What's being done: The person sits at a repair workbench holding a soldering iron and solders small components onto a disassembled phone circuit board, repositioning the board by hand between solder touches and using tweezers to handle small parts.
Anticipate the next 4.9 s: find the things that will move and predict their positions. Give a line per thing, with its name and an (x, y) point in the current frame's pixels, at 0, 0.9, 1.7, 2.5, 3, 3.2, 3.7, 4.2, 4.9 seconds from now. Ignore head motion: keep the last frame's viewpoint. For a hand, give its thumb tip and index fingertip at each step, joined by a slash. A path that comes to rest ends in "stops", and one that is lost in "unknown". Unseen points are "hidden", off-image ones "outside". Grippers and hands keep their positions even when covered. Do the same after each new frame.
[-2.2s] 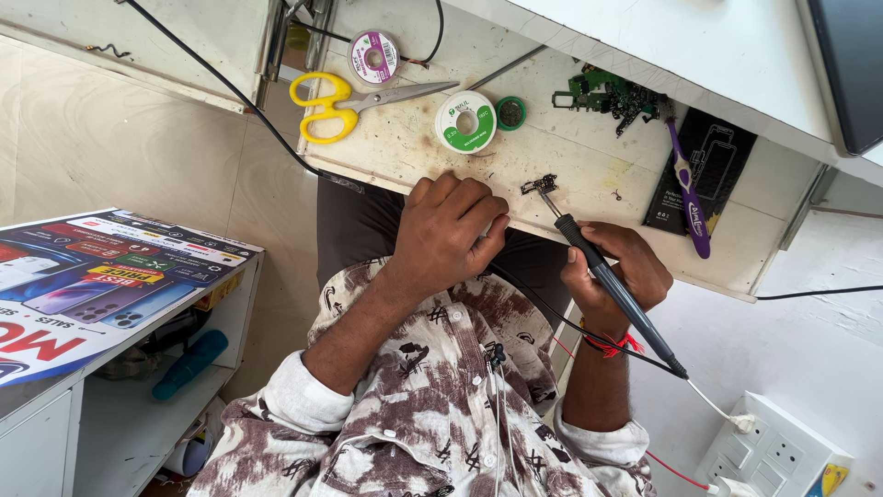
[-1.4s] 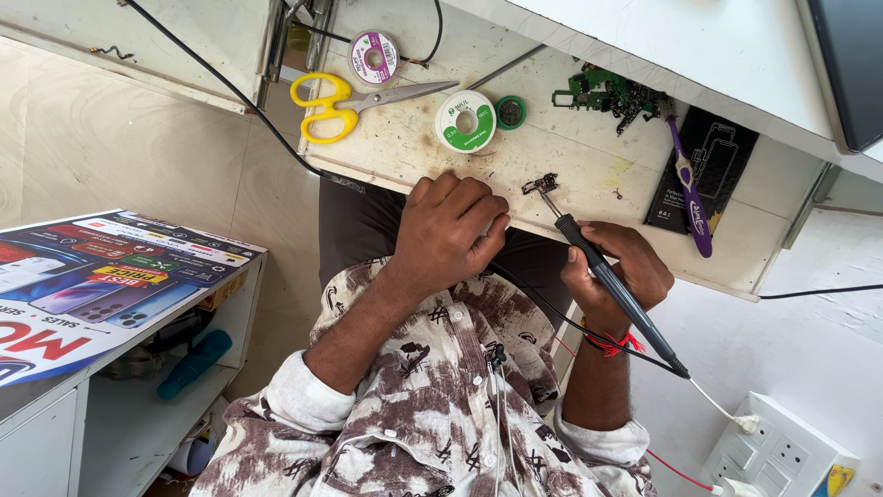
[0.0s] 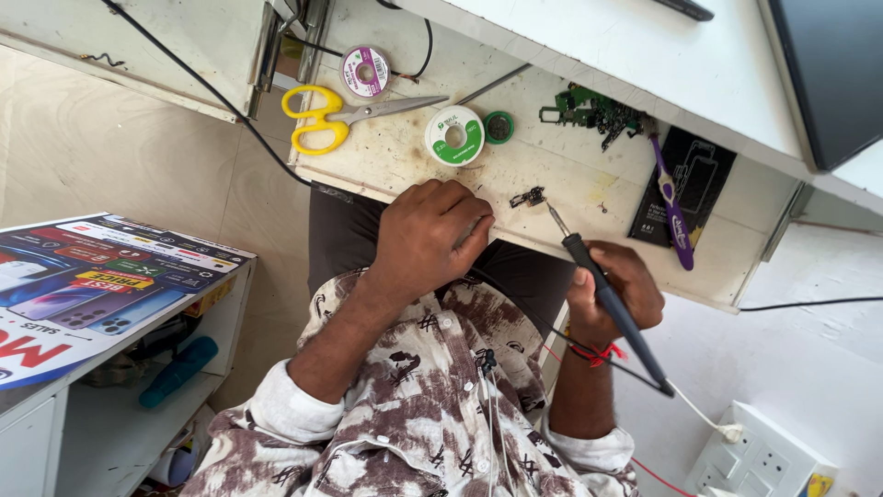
dark grey soldering iron: (610, 300) (614, 300) (614, 298) (648, 205) (644, 189) (645, 188) (649, 186) (649, 186) (682, 198)
left hand: (487, 221)/(482, 215) (488, 220)/(483, 215) (486, 269)/(481, 262) (413, 297)/(412, 293) stops
right hand: (582, 263)/(599, 250) (598, 286)/(636, 285) (600, 283)/(630, 269) (571, 170)/(596, 160) (576, 164)/(598, 156) (576, 161)/(598, 153) (580, 158)/(601, 153) (581, 157)/(600, 154) (647, 188)/(650, 183)

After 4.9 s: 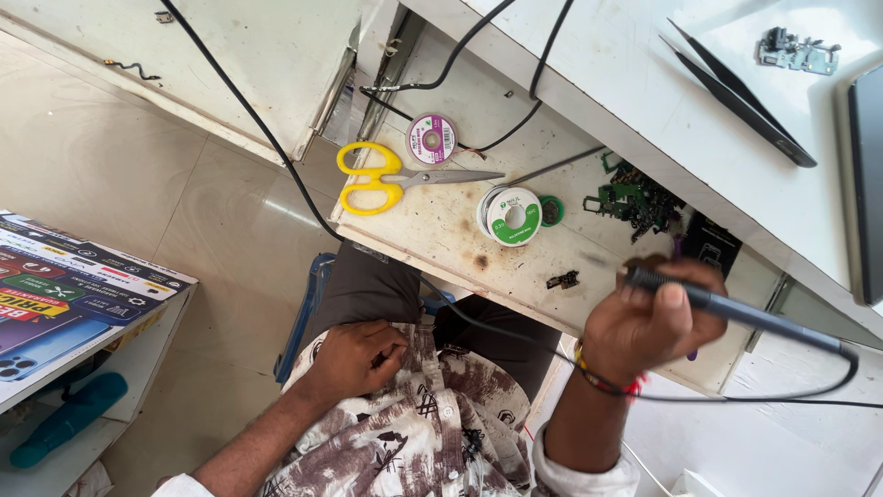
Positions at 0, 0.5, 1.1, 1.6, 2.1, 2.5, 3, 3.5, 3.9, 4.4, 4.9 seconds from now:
dark grey soldering iron: (711, 301) (650, 382) (635, 381) (592, 352) (588, 350) (589, 350) (591, 349) (590, 350) (625, 354) (648, 373) (661, 380)
right hand: (680, 287)/(675, 280) (616, 344)/(632, 347) (601, 341)/(616, 343) (554, 308)/(577, 305) (551, 308)/(575, 305) (552, 307)/(576, 303) (552, 303)/(577, 301) (552, 304)/(575, 302) (601, 331)/(613, 321) (660, 381)/(628, 365) (650, 371)/(644, 355)

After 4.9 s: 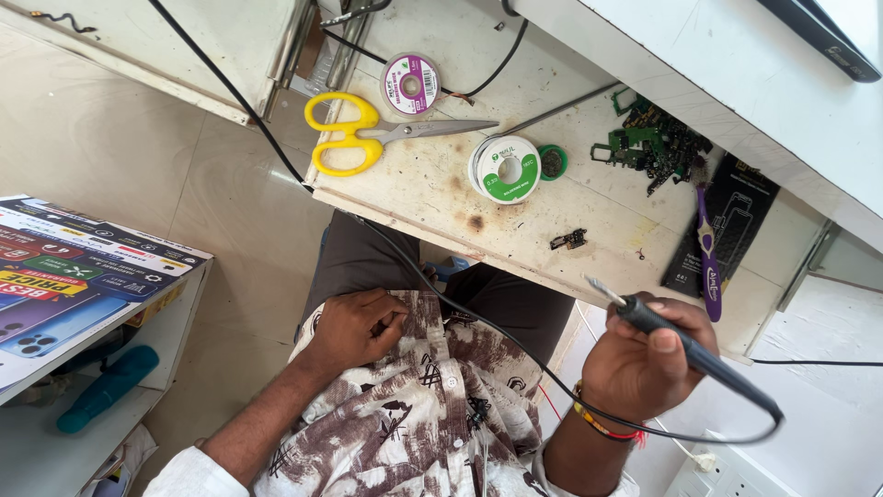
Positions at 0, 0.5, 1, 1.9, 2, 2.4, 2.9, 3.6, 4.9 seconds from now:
dark grey soldering iron: (679, 342) (634, 353) (627, 350) (631, 349) (633, 352) (627, 351) (629, 350) (637, 350) (629, 345)
right hand: (667, 334)/(661, 317) (600, 310)/(625, 305) (591, 306)/(613, 299) (597, 308)/(620, 300) (599, 309)/(621, 303) (591, 308)/(615, 303) (591, 309)/(618, 302) (607, 304)/(629, 302) (597, 302)/(622, 297)

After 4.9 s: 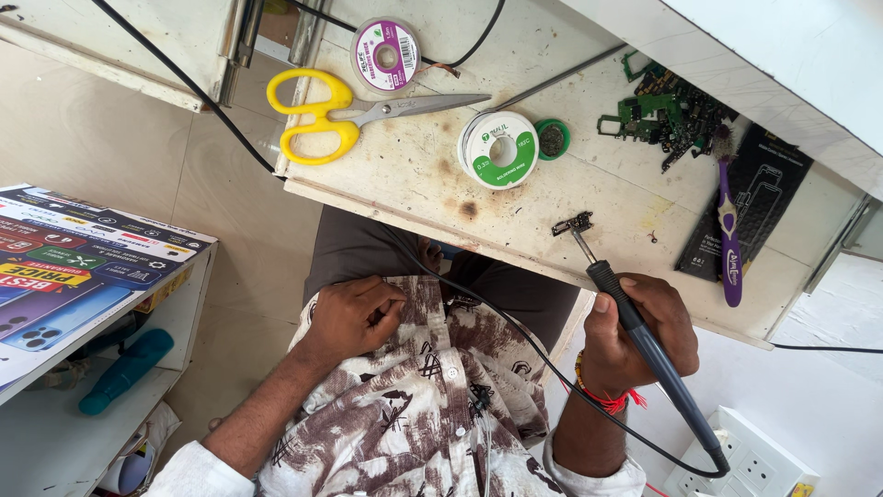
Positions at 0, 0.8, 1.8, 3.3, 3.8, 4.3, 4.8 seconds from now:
dark grey soldering iron: (639, 333) (627, 336) (611, 343) (597, 363) (681, 347) (674, 344) (671, 343)
right hand: (605, 287)/(632, 281) (594, 292)/(624, 289) (578, 295)/(610, 297) (578, 329)/(616, 343) (637, 305)/(648, 299) (629, 304)/(646, 293) (627, 300)/(640, 292)

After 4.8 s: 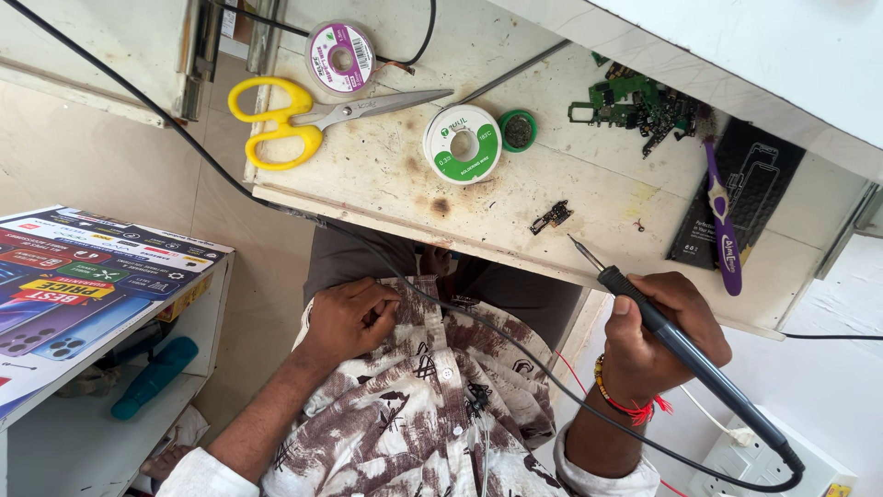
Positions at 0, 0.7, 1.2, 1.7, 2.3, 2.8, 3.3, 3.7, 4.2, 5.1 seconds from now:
dark grey soldering iron: (669, 335) (692, 332) (642, 329) (644, 327) (645, 329) (643, 327) (648, 326) (649, 325) (648, 325) (575, 203)
right hand: (620, 292)/(637, 283) (642, 293)/(650, 283) (593, 283)/(618, 271) (592, 283)/(616, 272) (593, 280)/(618, 273) (590, 281)/(618, 267) (597, 282)/(624, 268) (593, 281)/(619, 271) (597, 280)/(620, 272) (552, 176)/(561, 171)

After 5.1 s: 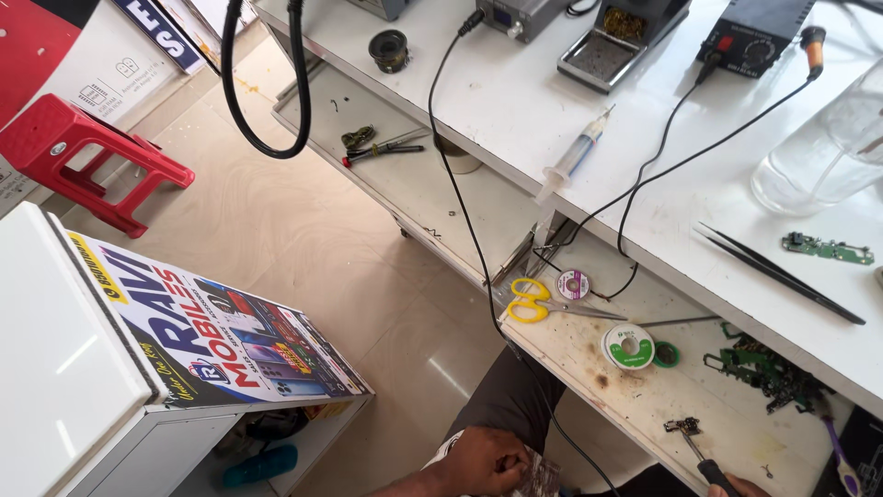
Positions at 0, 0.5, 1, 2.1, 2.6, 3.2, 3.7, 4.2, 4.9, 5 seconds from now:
dark grey soldering iron: (713, 475) (714, 471) (716, 481) outside outside stops
right hand: (690, 435)/(700, 437) (692, 425)/(699, 423) (691, 446)/(695, 430) outside outside stops

